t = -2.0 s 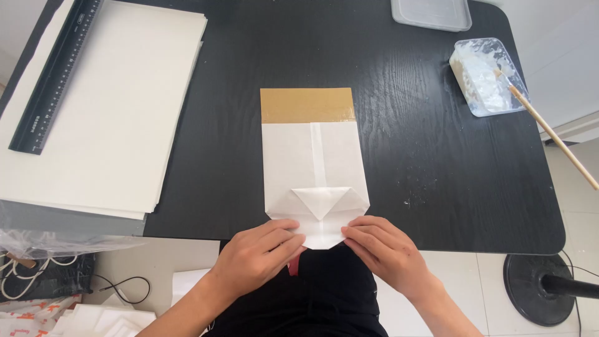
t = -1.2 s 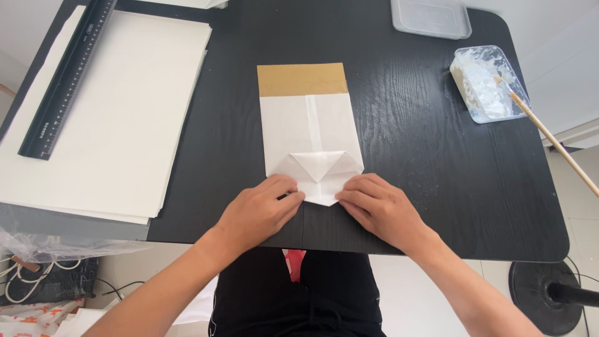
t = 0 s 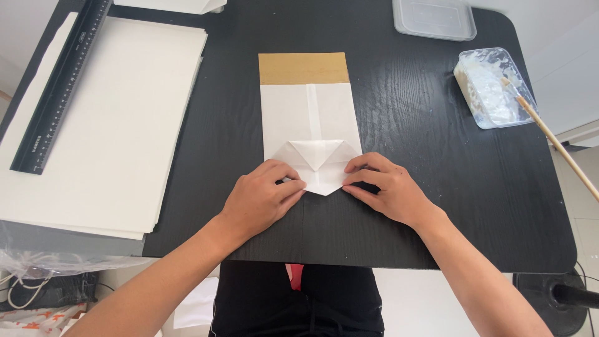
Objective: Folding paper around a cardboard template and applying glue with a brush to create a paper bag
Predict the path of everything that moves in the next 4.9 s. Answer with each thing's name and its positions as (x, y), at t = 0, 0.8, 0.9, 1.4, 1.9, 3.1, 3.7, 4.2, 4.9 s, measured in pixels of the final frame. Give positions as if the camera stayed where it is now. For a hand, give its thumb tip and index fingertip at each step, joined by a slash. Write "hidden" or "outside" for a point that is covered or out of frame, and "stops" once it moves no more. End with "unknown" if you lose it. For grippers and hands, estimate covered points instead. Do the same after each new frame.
white paper bag on brown cardboard template: (310, 120) (310, 120) (310, 121) (308, 120) (310, 119) (311, 118) (310, 119) (310, 117) (295, 109)
long wooden glue brush: (556, 142) (556, 142) (556, 142) (556, 142) (546, 151) (542, 137) stops
left hand: (300, 189)/(297, 190) (298, 183)/(299, 183) (299, 182)/(299, 183) (298, 181)/(298, 180) (298, 181)/(299, 182) (299, 182)/(299, 183) (298, 180)/(297, 180) (294, 177)/(288, 180) (293, 172)/(300, 164)
right hand: (350, 187)/(345, 184) (343, 183)/(342, 183) (343, 184)/(342, 184) (374, 166)/(375, 157) (542, 119)/(537, 131) (525, 122)/(535, 121) (360, 187)/(355, 174) (339, 177)/(341, 178) (334, 162)/(339, 165)

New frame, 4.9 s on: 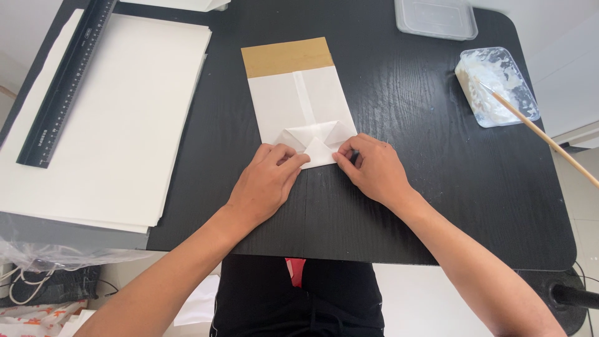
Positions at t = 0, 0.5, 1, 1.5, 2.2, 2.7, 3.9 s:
left hand: (297, 167)/(305, 159) (297, 166)/(301, 157) (297, 166)/(301, 156) (299, 169)/(294, 166) (297, 168)/(290, 171) (296, 167)/(289, 170) (294, 163)/(304, 147)
right hand: (338, 157)/(343, 160) (318, 191)/(313, 164) (317, 207)/(333, 162) (355, 166)/(348, 153) (339, 161)/(345, 163) (346, 154)/(347, 154) (316, 190)/(316, 163)

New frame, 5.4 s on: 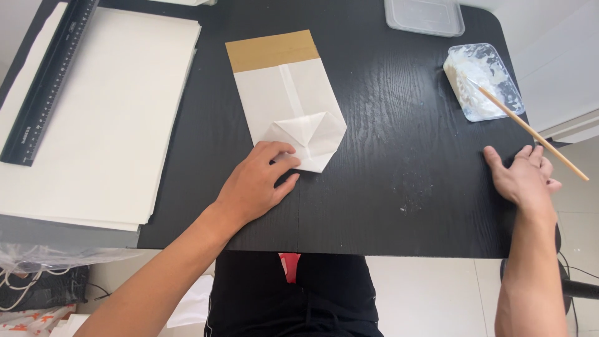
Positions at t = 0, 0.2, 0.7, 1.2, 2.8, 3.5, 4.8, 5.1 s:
long wooden glue brush: (527, 128) (527, 128) (532, 120) (536, 104) (548, 96) (502, 122) (429, 187) (430, 188)
left hand: (297, 176)/(297, 166) (302, 181)/(299, 168) (311, 207)/(308, 173) (310, 200)/(316, 183) (383, 311)/(410, 318) (288, 187)/(291, 171) (298, 201)/(304, 187) (298, 201)/(304, 187)
right hand: (487, 147)/(531, 148) (502, 134)/(542, 139) (527, 112)/(560, 103) (534, 96)/(525, 91) (553, 90)/(547, 94) (526, 118)/(513, 126) (417, 188)/(420, 189) (417, 189)/(421, 189)

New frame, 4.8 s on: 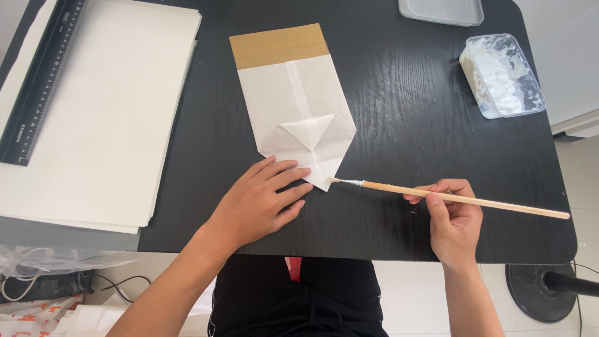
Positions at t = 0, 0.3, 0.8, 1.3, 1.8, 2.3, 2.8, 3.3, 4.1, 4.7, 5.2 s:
left hand: (303, 203)/(310, 188) (304, 203)/(310, 188) (304, 204)/(311, 189) (303, 203)/(310, 188) (303, 203)/(310, 188) (303, 203)/(310, 188) (303, 204)/(310, 187) (303, 204)/(310, 189) (303, 203)/(310, 188) (303, 203)/(309, 189) (283, 180)/(285, 175)
right hand: (429, 191)/(432, 191) (429, 191)/(433, 192) (429, 187)/(434, 187) (429, 189)/(430, 189) (428, 190)/(431, 189) (425, 195)/(427, 193) (425, 196)/(427, 196) (426, 197)/(428, 198) (429, 187)/(432, 186) (426, 193)/(428, 194) (416, 178)/(416, 182)

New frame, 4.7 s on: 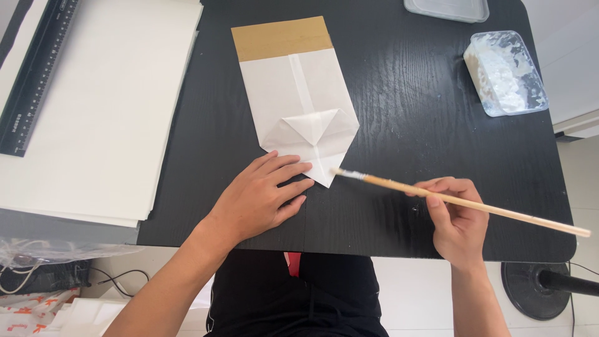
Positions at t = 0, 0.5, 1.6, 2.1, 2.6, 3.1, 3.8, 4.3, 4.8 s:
long wooden glue brush: (455, 200) (445, 184) outside (596, 94) (561, 100) (453, 147) (429, 161) (440, 170) (446, 132)
left hand: (304, 198)/(311, 184) (284, 175)/(287, 170) (279, 172)/(286, 166) (279, 173)/(287, 164) (278, 173)/(286, 162) (274, 173)/(285, 159) (274, 174)/(284, 160) (274, 173)/(285, 159) (261, 169)/(274, 148)
right hand: (429, 189)/(431, 190) (419, 175)/(420, 178) outside (591, 83)/(589, 92) (589, 100)/(579, 102) (404, 145)/(403, 146) (377, 158)/(376, 155) (385, 167)/(384, 164) (401, 138)/(392, 134)

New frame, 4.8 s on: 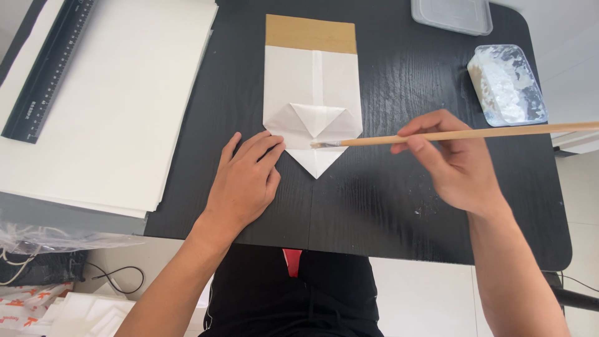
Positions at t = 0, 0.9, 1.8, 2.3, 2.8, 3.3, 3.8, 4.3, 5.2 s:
long wooden glue brush: (454, 135) (422, 158) (403, 88) (445, 108) (591, 91) (580, 83) (472, 107) (440, 124) (440, 137)
right hand: (410, 139)/(401, 135) (364, 160)/(365, 161) (361, 96)/(354, 107) (399, 112)/(392, 120) (595, 83)/(590, 87) outside/(591, 88) (461, 95)/(453, 108) (390, 129)/(391, 132) (388, 140)/(391, 147)

